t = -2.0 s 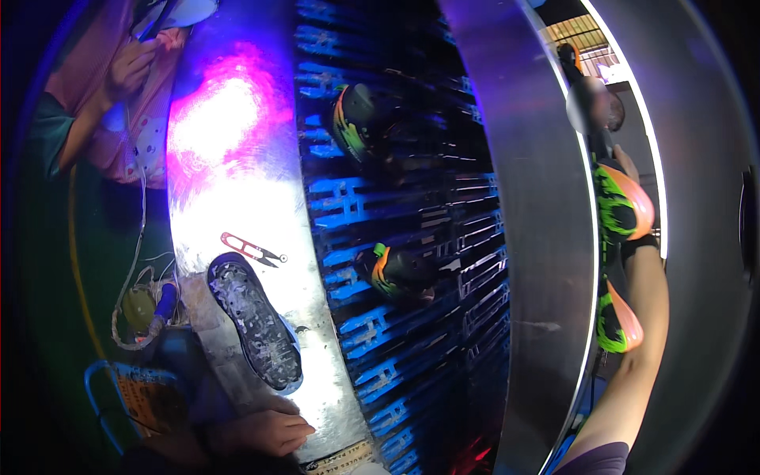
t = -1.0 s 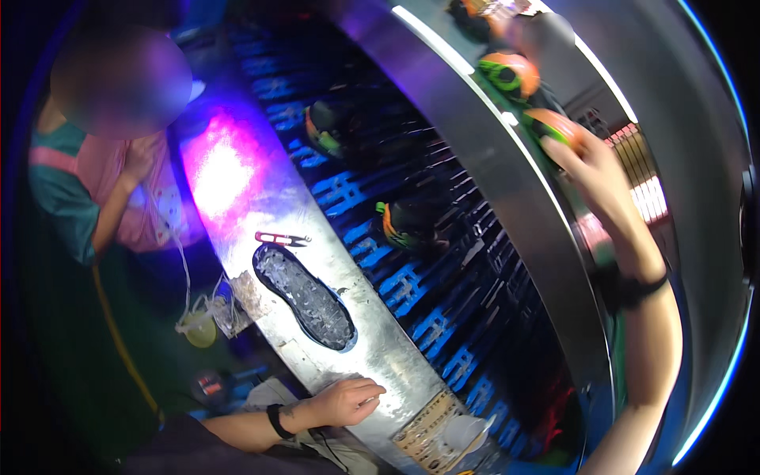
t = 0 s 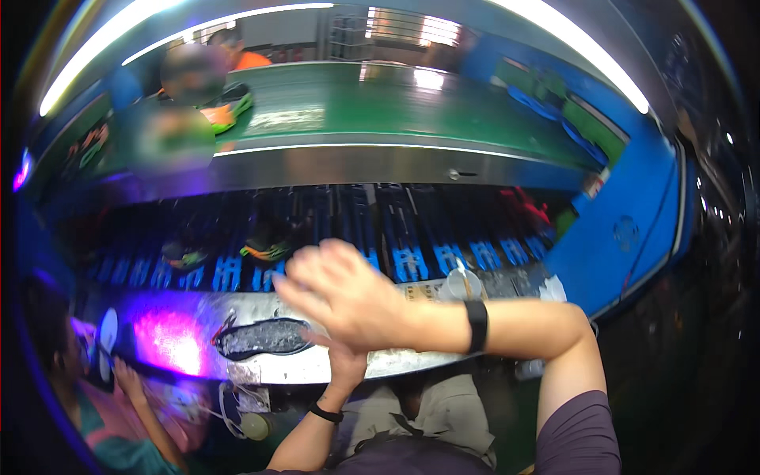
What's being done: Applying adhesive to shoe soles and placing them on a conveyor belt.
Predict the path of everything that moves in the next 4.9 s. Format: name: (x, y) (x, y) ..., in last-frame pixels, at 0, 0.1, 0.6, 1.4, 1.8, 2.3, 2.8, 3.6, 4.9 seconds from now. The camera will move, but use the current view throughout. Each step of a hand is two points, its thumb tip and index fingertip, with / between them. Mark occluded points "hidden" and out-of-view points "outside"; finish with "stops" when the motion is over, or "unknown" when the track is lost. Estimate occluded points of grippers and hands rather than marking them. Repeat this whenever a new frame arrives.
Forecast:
wooden-handled glue brush: (464, 281) (464, 281) (464, 281) (464, 281) (464, 281) (464, 281) (464, 281) (464, 281) (417, 418)
left hand: (367, 343)/(364, 331) (365, 342)/(364, 334) (369, 359)/(374, 352) (397, 428)/(389, 426) (404, 435)/(399, 433) (410, 424)/(405, 422) (414, 421)/(407, 419) (399, 430)/(397, 424) (412, 418)/(417, 400)
right hand: (315, 332)/(286, 285) (367, 398)/(348, 370) (445, 396)/(443, 378) (433, 377)/(436, 367) (447, 380)/(446, 371) (453, 376)/(452, 368) (455, 373)/(453, 365) (452, 379)/(451, 376) (429, 445)/(423, 447)

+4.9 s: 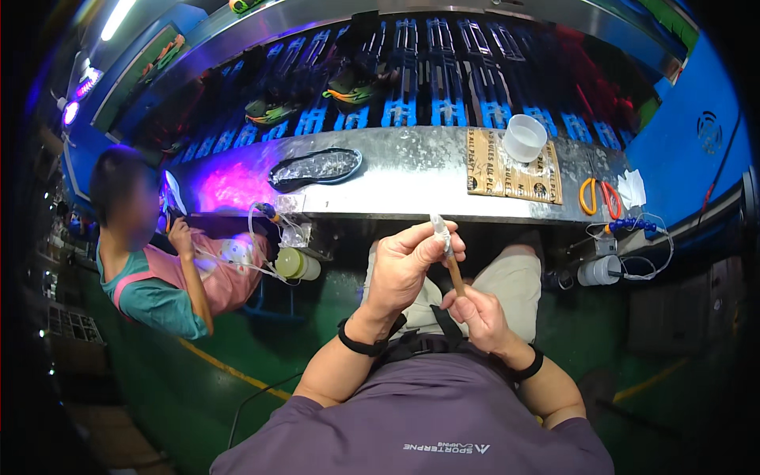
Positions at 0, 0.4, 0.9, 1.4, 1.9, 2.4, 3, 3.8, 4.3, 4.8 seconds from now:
wooden-handled glue brush: (450, 258) (445, 277) (449, 263) (421, 283) (421, 285) (434, 313) (466, 175) (435, 199) stops
scissors with orange and red handles: (597, 190) (597, 190) (597, 190) (597, 190) (597, 190) (597, 190) (600, 190) (518, 186) stops
left hand: (438, 238)/(452, 223) (457, 255)/(458, 241) (462, 263)/(462, 245) (417, 237)/(450, 235) (423, 241)/(454, 241) (442, 300)/(454, 290) (469, 155)/(483, 151) (439, 178)/(455, 167) (440, 179)/(451, 164) (437, 184)/(446, 164)
right hand: (455, 300)/(450, 304) (486, 247)/(484, 232) (475, 242)/(477, 241) (513, 201)/(506, 199) (548, 170)/(550, 170) (554, 201)/(551, 194) (598, 190)/(604, 183) (522, 215)/(521, 164) (520, 212)/(518, 167) (521, 213)/(515, 169)

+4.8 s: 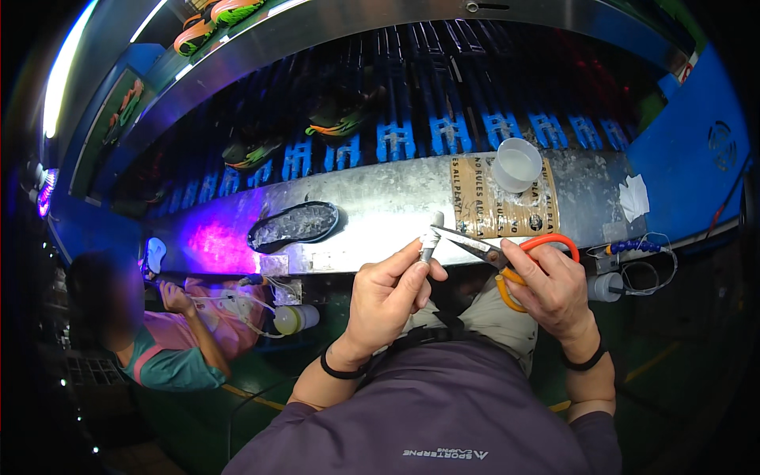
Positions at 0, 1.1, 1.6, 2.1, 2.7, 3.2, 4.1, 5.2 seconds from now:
wooden-handled glue brush: (420, 273) (418, 267) (414, 258) (463, 264) (507, 207) (485, 257) (444, 262) (461, 230)
scissors with orange and red handles: (505, 258) (587, 197) (586, 191) (589, 197) stops
left hand: (420, 267)/(429, 236) (412, 262)/(436, 248) (415, 244)/(423, 230) (449, 243)/(460, 235) (477, 182)/(483, 185) (454, 222)/(460, 223) (419, 232)/(417, 239) (514, 357)/(500, 355)
right hand: (514, 279)/(508, 241) (589, 213)/(599, 189) (581, 209)/(586, 182) (455, 287)/(452, 266) (515, 221)/(507, 197) (481, 266)/(477, 255) (446, 268)/(432, 255) (462, 240)/(456, 226)

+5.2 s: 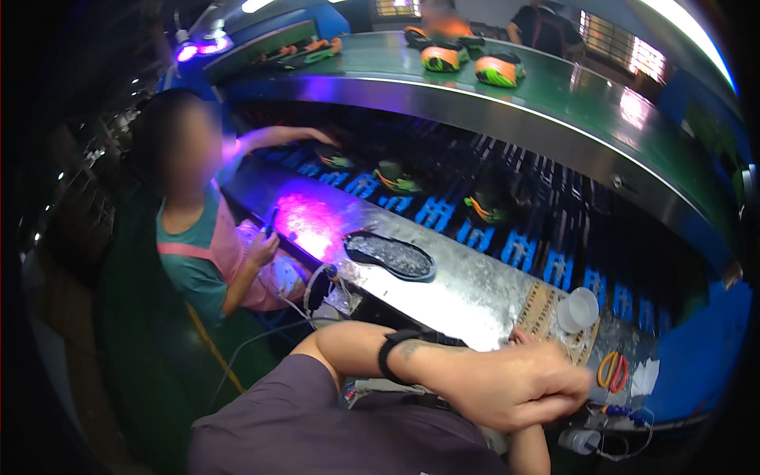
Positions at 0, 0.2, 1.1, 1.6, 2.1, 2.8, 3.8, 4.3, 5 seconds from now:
wooden-handled glue brush: (518, 338) (513, 347) (519, 329) (516, 333) (509, 328) (506, 323) (587, 315) (598, 306) (566, 328)
black sole with orange heel and green side: (306, 53) (306, 53) (306, 53) (306, 53) (310, 58) (332, 66) (453, 338) (478, 298) (450, 269)
left hand: (566, 407)/(553, 407) (472, 412)/(465, 409) (442, 374)/(440, 370) (401, 108)/(397, 107) (307, 72)/(280, 59) (301, 72)/(295, 80) (410, 371)/(461, 361) (446, 338)/(474, 310) (450, 338)/(462, 294)
right hand: (514, 346)/(517, 333) (518, 339)/(518, 326) (514, 329)/(516, 314) (512, 333)/(513, 319) (509, 345)/(509, 331) (506, 336)/(508, 321) (592, 311)/(579, 308) (590, 300)/(588, 301) (555, 327)/(552, 321)

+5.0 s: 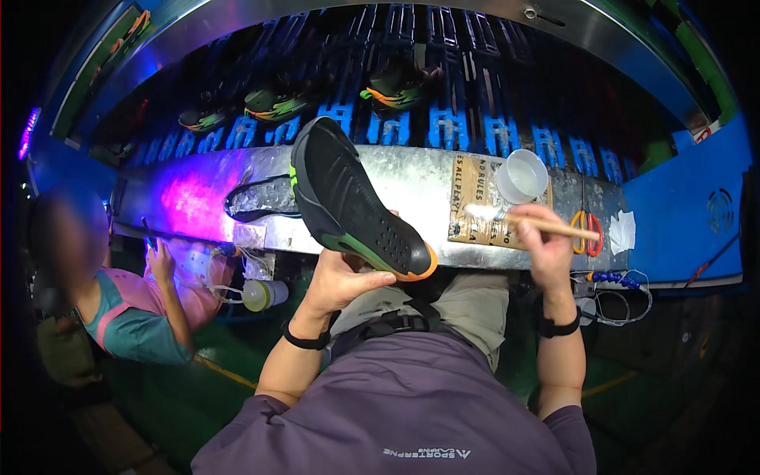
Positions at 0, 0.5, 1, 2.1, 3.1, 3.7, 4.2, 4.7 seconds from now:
wooden-handled glue brush: (534, 222) (499, 250) (494, 261) (552, 183) (516, 213) (501, 225) (491, 232) (476, 245)
black sole with orange heel and green side: (356, 204) (372, 214) (359, 218) (369, 294) (392, 257) (397, 260) (395, 256) hidden
left hand: (396, 281)/(389, 218) (400, 291)/(402, 236) (402, 280)/(397, 225) (312, 336)/(364, 265) (376, 332)/(383, 249) (382, 341)/(385, 249) (381, 340)/(384, 246) unknown
right hand: (520, 223)/(514, 215) (475, 258)/(469, 250) (473, 264)/(470, 255) (545, 181)/(545, 182) (504, 215)/(496, 203) (483, 225)/(477, 211) (471, 232)/(464, 219) (456, 248)/(449, 239)

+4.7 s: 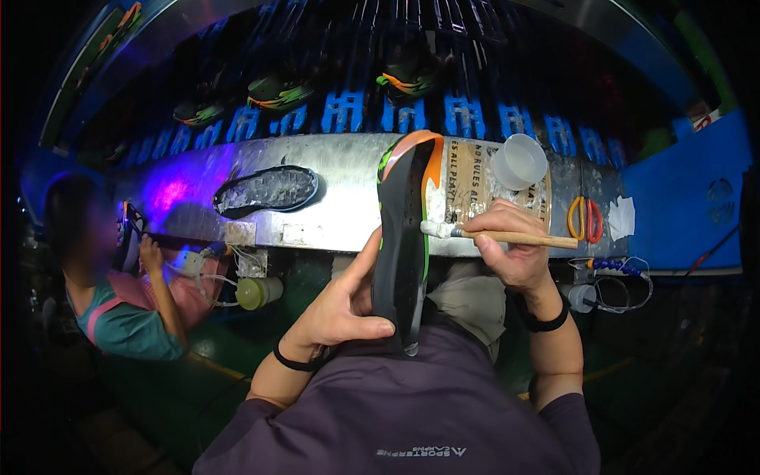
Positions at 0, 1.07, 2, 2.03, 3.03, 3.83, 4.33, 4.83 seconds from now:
wooden-handled glue brush: (500, 235) (421, 214) (496, 174) (497, 176) (484, 224) (563, 219) (551, 228) (552, 211)
black sole with orange heel and green side: hidden (397, 239) (385, 236) (385, 236) (367, 220) (299, 196) outside outside
right hand: (479, 238)/(472, 230) (415, 241)/(424, 238) (477, 181)/(470, 171) (477, 180)/(469, 171) (455, 228)/(445, 220) (560, 213)/(566, 195) (550, 219)/(552, 208) (543, 216)/(550, 207)

